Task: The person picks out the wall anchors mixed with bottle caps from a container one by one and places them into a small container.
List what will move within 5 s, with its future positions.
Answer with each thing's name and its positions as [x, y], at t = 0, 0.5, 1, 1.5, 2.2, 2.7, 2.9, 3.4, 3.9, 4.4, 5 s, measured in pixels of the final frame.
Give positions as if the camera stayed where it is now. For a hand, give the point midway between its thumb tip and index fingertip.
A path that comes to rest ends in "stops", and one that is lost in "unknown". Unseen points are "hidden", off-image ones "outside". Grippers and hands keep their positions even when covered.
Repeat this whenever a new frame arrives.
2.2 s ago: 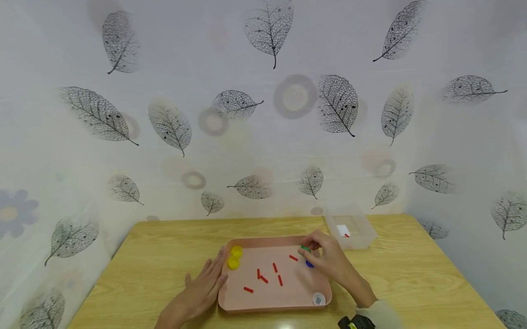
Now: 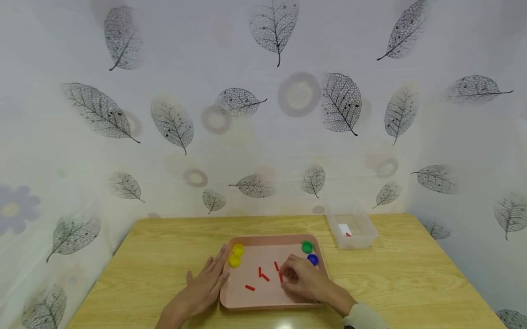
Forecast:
red wall anchor: [281, 278] [283, 276] [288, 267] [291, 254] [302, 244] [316, 234] [322, 231] [334, 225] [347, 221] [355, 221] [355, 223]
right hand: [280, 282] [283, 281] [288, 269] [291, 258] [303, 248] [316, 238] [322, 234] [334, 228] [349, 225] [355, 224] [356, 226]

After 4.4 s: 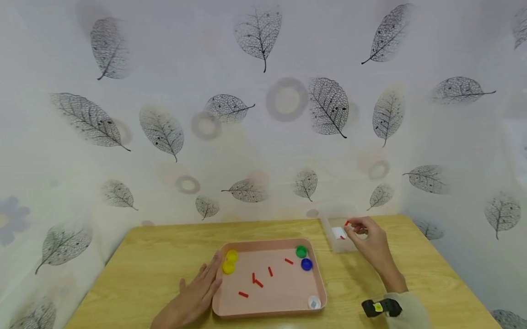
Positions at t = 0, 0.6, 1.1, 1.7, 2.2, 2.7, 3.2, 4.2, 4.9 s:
right hand: [347, 226] [348, 228] [347, 229] [348, 228] [345, 226] [333, 228] [318, 235] [292, 257] [288, 260]

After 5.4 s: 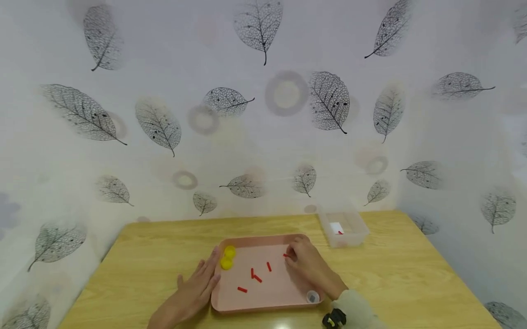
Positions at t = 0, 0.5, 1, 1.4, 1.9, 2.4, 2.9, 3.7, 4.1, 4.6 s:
red wall anchor: [287, 256] [286, 259] [286, 255] [291, 244] [295, 235] [305, 226] [317, 221] [333, 218] [338, 217] [341, 219]
right hand: [287, 258] [287, 260] [285, 258] [291, 247] [297, 238] [306, 229] [318, 225] [334, 221] [339, 221] [343, 223]

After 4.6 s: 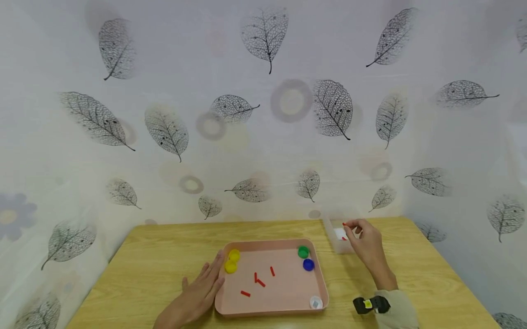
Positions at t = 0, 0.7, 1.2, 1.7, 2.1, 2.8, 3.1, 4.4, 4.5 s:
red wall anchor: [345, 224] [346, 226] [339, 238] stops
right hand: [346, 228] [347, 229] [348, 229] [346, 227] [336, 225] [317, 233] [302, 240] [275, 268] [274, 270]

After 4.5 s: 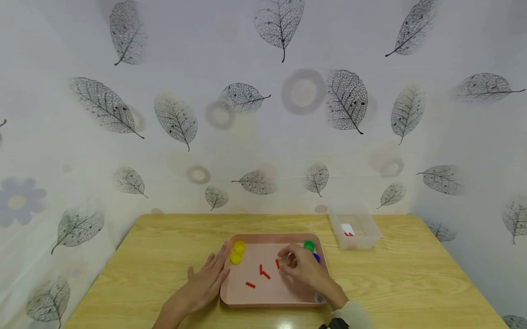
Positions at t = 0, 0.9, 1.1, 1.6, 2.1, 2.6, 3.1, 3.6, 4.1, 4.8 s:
red wall anchor: [278, 264] [278, 264] [278, 264] [279, 263] [281, 256] [287, 247] [294, 241] [302, 235] [312, 230] [327, 222]
right hand: [280, 263] [276, 266] [277, 267] [277, 266] [281, 260] [287, 250] [293, 244] [301, 238] [311, 233] [328, 225]

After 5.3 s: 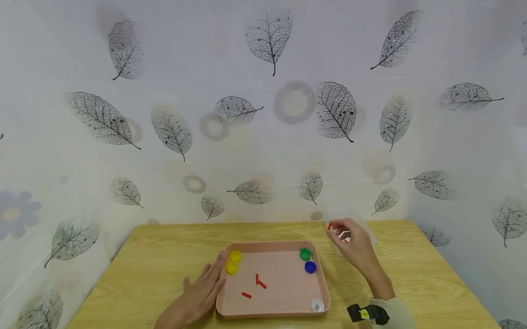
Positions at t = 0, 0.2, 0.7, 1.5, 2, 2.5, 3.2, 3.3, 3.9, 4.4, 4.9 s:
red wall anchor: [330, 227] [335, 228] [345, 227] hidden hidden hidden hidden hidden hidden hidden hidden
right hand: [330, 229] [334, 230] [345, 229] [345, 231] [346, 230] [341, 228] [320, 229] [317, 230] [293, 242] [277, 256] [265, 271]

